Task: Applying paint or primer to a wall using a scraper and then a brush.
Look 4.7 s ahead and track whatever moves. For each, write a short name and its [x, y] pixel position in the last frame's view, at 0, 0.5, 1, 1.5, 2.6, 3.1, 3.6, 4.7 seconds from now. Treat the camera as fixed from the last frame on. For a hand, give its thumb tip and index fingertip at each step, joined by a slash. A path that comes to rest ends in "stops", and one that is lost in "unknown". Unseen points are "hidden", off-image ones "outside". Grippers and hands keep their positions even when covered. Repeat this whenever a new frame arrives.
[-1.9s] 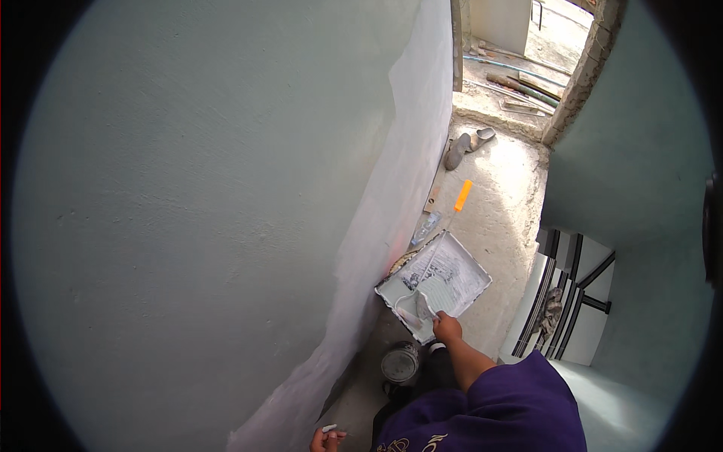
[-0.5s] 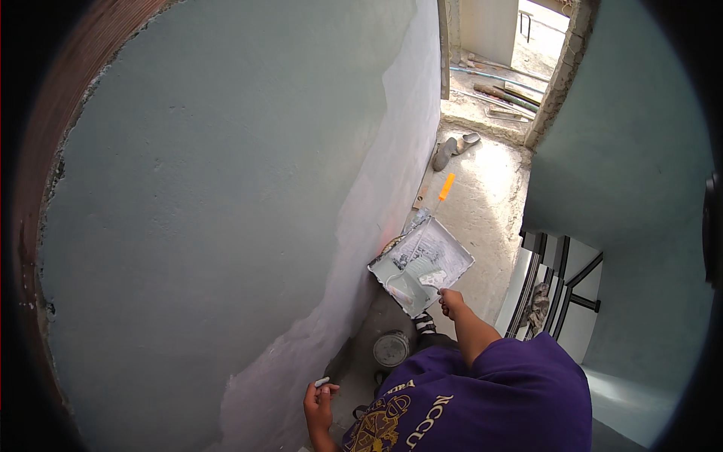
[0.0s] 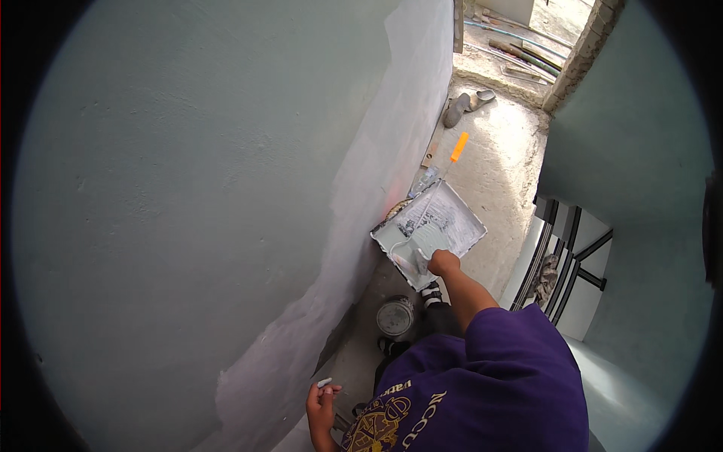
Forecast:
wide white paintbrush: [421, 261] [426, 241] [436, 232] [429, 258] [328, 367] [277, 354] [286, 343] [282, 337]
white cigarette: [324, 382] [329, 376] [333, 372] [332, 370] outside [207, 443] stops
left hand: [329, 388]/[330, 382] [334, 382]/[335, 376] [338, 378]/[339, 371] [336, 377]/[338, 369] outside [203, 451]/[208, 438] stops
right hand: [434, 263]/[437, 261] [436, 249]/[438, 247] [446, 241]/[446, 241] [442, 265]/[442, 261] [361, 386]/[356, 382] [311, 374]/[312, 372] [312, 359]/[316, 359] [308, 353]/[313, 351]

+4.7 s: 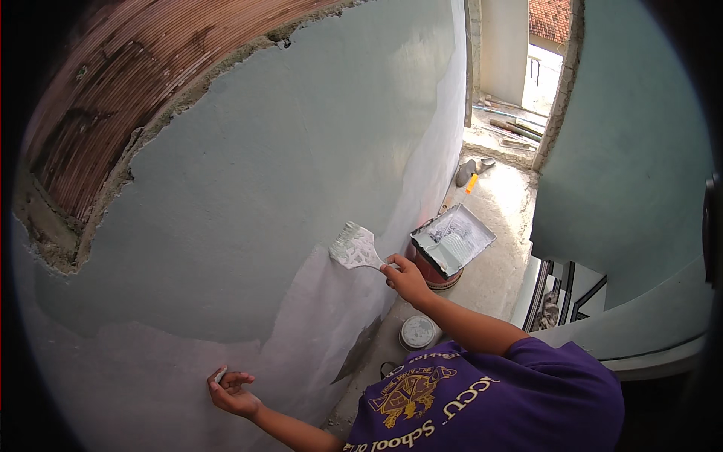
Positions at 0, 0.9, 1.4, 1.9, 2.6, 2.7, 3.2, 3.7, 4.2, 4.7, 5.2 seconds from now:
wide white paintbrush: [361, 252] [362, 256] [372, 263] [358, 245] [365, 259] [375, 268] [356, 236] [353, 219] [368, 245] [386, 256] [379, 242]
right hand: [383, 267]/[385, 269] [382, 269]/[384, 271] [391, 274]/[393, 275] [380, 261]/[382, 262] [386, 271]/[389, 275] [391, 277]/[395, 281] [380, 251]/[382, 254] [381, 235]/[382, 240] [389, 257]/[393, 262] [403, 263]/[408, 268] [397, 254]/[400, 258]

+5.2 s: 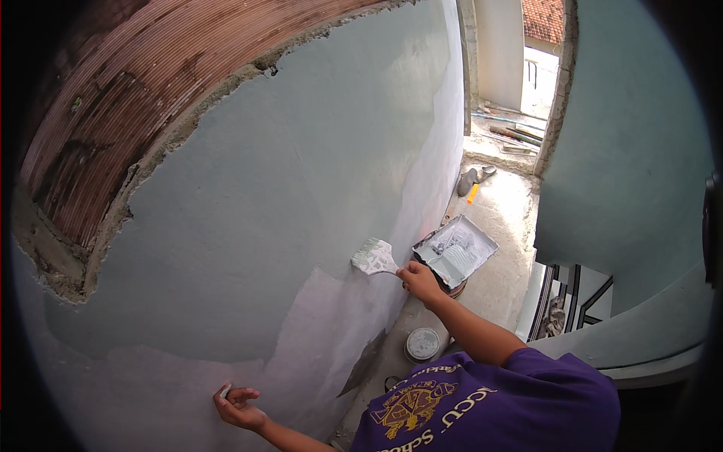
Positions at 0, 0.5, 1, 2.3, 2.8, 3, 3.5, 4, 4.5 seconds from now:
wide white paintbrush: [380, 260] [376, 274] [366, 288] [385, 257] [384, 258] [369, 289] [373, 278] [383, 263] [381, 265]
right hand: [398, 271]/[401, 275] [396, 283]/[399, 287] [387, 298]/[391, 296] [402, 269]/[405, 272] [400, 274]/[403, 277] [386, 299]/[390, 299] [391, 288]/[394, 291] [399, 277]/[402, 279] [398, 278]/[402, 280]

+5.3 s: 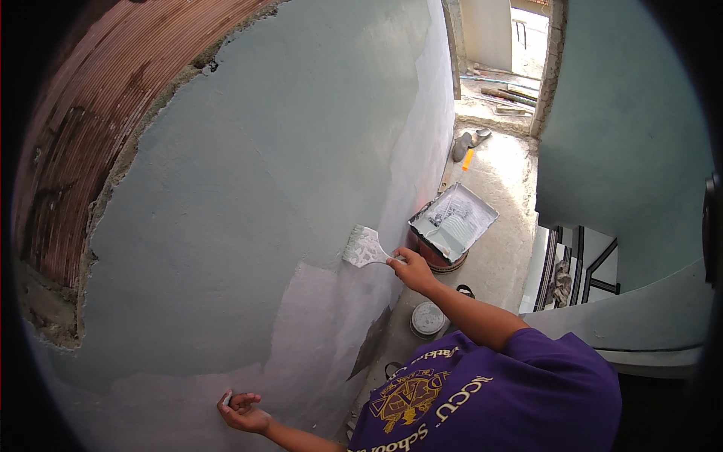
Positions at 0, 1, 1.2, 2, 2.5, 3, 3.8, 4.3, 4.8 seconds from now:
wide white paintbrush: [369, 250] [362, 258] [360, 258] [361, 266] [366, 268] [367, 266] [344, 256] [349, 256] [366, 265]
right hand: [390, 260]/[395, 259] [386, 266]/[391, 263] [385, 272]/[388, 268] [381, 277]/[386, 271] [385, 280]/[392, 274] [389, 277]/[393, 272] [369, 273]/[372, 270] [372, 271]/[376, 267] [385, 278]/[392, 272]

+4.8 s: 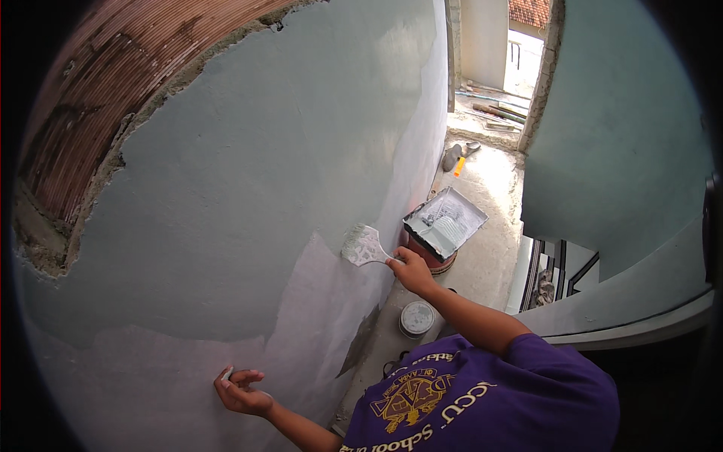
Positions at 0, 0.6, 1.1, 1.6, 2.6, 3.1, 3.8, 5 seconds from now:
wide white paintbrush: [369, 249] [371, 254] [376, 246] [357, 243] [343, 228] [342, 232] [352, 250] [342, 236]
white cigarette: [227, 373] [227, 373] [228, 374] [229, 375] [224, 383] stops
left hand: [221, 380]/[230, 366] [223, 380]/[230, 366] [225, 378]/[231, 365] [227, 379]/[233, 366] [220, 390]/[227, 376] [210, 397]/[219, 378] stops
right hand: [388, 261]/[393, 258] [390, 266]/[395, 268] [395, 262]/[398, 262] [380, 258]/[385, 255] [374, 245]/[377, 238] [375, 249]/[377, 244] [379, 265]/[382, 262] [371, 255]/[375, 254]

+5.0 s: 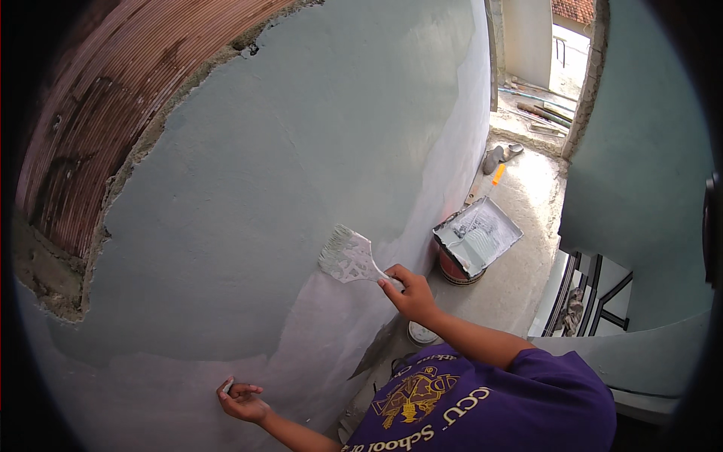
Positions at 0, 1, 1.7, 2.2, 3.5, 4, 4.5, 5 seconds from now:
wide white paintbrush: [355, 260] [355, 268] [354, 266] [356, 271] [385, 284] [370, 273] [350, 268] [351, 267]
right hand: [383, 284]/[388, 281] [383, 289]/[389, 284] [380, 286]/[385, 283] [384, 291]/[389, 286] [401, 295]/[410, 295] [391, 290]/[398, 290] [378, 287]/[383, 285] [377, 286]/[383, 285]

